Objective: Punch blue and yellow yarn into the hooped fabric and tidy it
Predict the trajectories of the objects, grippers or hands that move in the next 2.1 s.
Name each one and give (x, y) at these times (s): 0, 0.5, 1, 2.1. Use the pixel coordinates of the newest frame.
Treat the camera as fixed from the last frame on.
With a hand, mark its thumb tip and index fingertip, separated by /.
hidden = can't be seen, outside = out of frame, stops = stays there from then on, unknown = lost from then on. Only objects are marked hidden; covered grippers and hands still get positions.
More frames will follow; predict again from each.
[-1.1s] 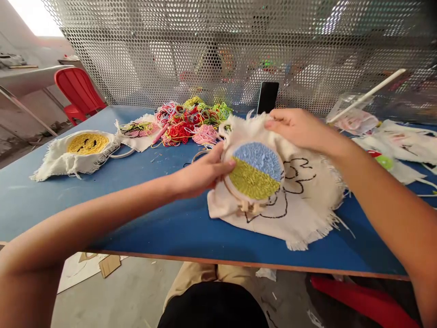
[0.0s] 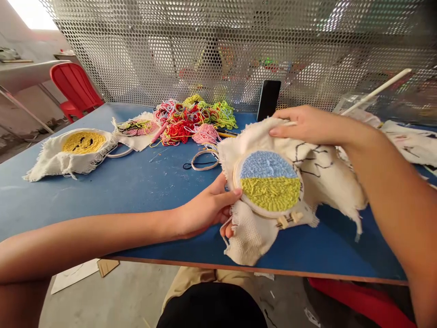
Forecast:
hooped fabric with blue and yellow yarn: (270, 181) (251, 198) (252, 196) (252, 204)
small pale hoop ring: (206, 160) (206, 160) (205, 157) (177, 162)
left hand: (246, 192)/(247, 178) (238, 209)/(226, 233) (206, 166)/(206, 161) (175, 128)/(167, 129)
right hand: (266, 135)/(263, 133) (231, 143)/(228, 144) (232, 166)/(234, 160) (253, 130)/(250, 126)

